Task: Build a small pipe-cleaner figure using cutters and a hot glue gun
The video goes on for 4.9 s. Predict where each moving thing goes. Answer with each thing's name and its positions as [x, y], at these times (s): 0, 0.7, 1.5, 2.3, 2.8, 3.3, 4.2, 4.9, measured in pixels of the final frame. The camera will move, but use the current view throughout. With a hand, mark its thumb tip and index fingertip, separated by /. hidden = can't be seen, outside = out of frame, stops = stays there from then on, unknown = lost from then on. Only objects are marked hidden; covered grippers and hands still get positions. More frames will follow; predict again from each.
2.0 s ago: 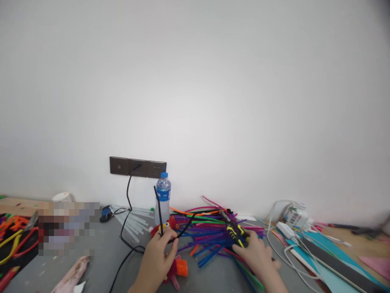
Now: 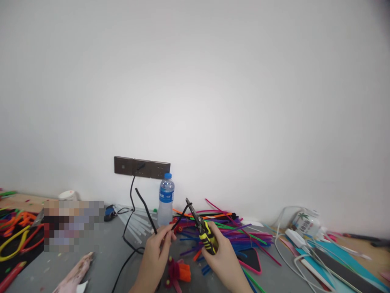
long black pipe cleaner: [158, 234] [158, 234] [158, 235] [159, 235] [138, 250] [128, 262] [130, 257] [140, 263]
yellow and black cutters: [205, 233] [204, 232] [205, 233] [205, 235] [192, 242] [190, 248] [191, 251] [197, 262]
left hand: [171, 230]/[177, 230] [170, 229]/[176, 228] [170, 232]/[176, 231] [161, 224]/[159, 210] [168, 233]/[169, 217] [165, 231]/[171, 231] [166, 230]/[171, 240] [174, 245]/[178, 257]
right hand: [206, 248]/[200, 226] [205, 248]/[200, 226] [205, 248]/[200, 225] [208, 248]/[204, 224] [199, 259]/[192, 230] [196, 263]/[192, 235] [198, 269]/[191, 239] [215, 289]/[194, 270]

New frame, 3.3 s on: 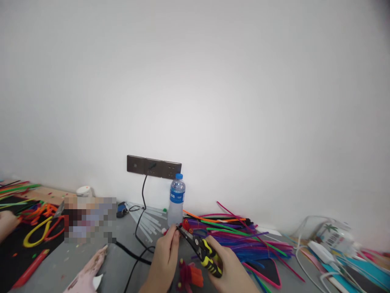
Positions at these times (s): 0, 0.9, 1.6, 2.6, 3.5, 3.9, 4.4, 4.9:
long black pipe cleaner: [141, 260] [143, 255] [151, 262] [147, 260] [150, 257] [148, 261] [147, 261] [145, 259]
yellow and black cutters: [204, 252] [205, 255] [213, 269] [230, 254] [241, 244] [245, 253] stops
left hand: [178, 232]/[183, 233] [178, 231]/[183, 242] [186, 247]/[190, 260] [184, 241]/[194, 241] [189, 243]/[194, 247] [191, 245]/[195, 252] [189, 240]/[192, 249] [186, 237]/[190, 245]
right hand: [209, 268]/[203, 238] [211, 275]/[203, 242] outside/[207, 276] [236, 273]/[225, 251] [237, 248]/[244, 237] [215, 233]/[207, 233] [199, 228]/[196, 230] [196, 228]/[192, 230]

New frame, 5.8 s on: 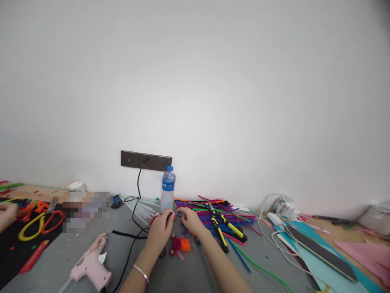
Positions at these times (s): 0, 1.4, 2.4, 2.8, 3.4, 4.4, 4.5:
long black pipe cleaner: [139, 237] [141, 252] [145, 255] stops
small black pipe cleaner snippet: [177, 213] [182, 223] [184, 221] stops
left hand: [173, 214]/[175, 219] [178, 225]/[183, 226] [179, 223]/[182, 225] stops
right hand: [184, 219]/[175, 213] [186, 223]/[184, 220] [188, 224]/[186, 229] [186, 223]/[185, 229] [187, 222]/[186, 228] [186, 223]/[184, 225] [186, 223]/[183, 224]

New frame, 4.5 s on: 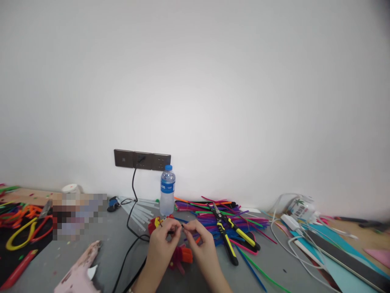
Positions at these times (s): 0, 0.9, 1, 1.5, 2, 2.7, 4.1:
long black pipe cleaner: [141, 268] [141, 267] [141, 268] [140, 267] [144, 268] [145, 259] hidden
yellow and black cutters: [228, 230] [228, 230] [228, 230] [228, 230] [228, 230] [226, 229] [219, 217]
small black pipe cleaner snippet: [183, 226] [196, 236] [199, 248] [199, 256] stops
left hand: [177, 227]/[180, 231] [180, 229]/[183, 222] [176, 230]/[183, 223] [177, 237]/[184, 217] [177, 245]/[185, 214] [177, 229]/[184, 224] [173, 221]/[178, 212]
right hand: [186, 230]/[183, 232] [198, 235]/[198, 239] [202, 243]/[200, 247] [198, 234]/[195, 233] [182, 241]/[183, 241] [220, 229]/[229, 218] [215, 225]/[218, 203]

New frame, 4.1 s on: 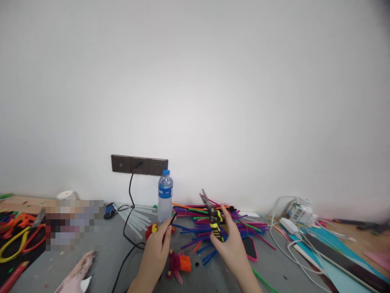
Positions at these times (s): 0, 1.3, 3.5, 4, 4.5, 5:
long black pipe cleaner: hidden [132, 275] [148, 249] [148, 248] [144, 247] [141, 246]
yellow and black cutters: [217, 223] [198, 244] hidden hidden hidden [208, 264]
left hand: [170, 227]/[176, 218] [173, 227]/[176, 227] [180, 250]/[181, 260] [181, 248]/[182, 258] [177, 245]/[179, 251] [177, 244]/[180, 252]
right hand: [213, 231]/[216, 208] [197, 260]/[192, 247] unknown

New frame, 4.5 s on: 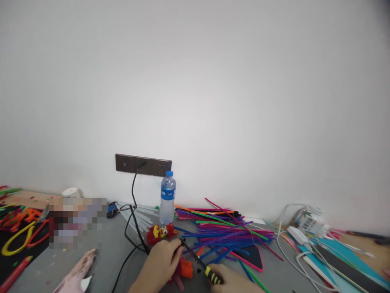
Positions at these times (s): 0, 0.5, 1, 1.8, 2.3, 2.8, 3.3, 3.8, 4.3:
long black pipe cleaner: [145, 248] [142, 247] [139, 252] [138, 254] [135, 257] [133, 257] [132, 255] [133, 253] [134, 258]
yellow and black cutters: hidden [211, 271] [229, 234] [231, 251] stops
left hand: [178, 248]/[180, 255] [179, 248]/[181, 256] [173, 248]/[183, 254] [172, 251]/[188, 255] [172, 251]/[187, 255] [171, 252]/[188, 252] [172, 252]/[188, 253] [172, 251]/[188, 251] [179, 240]/[181, 236]

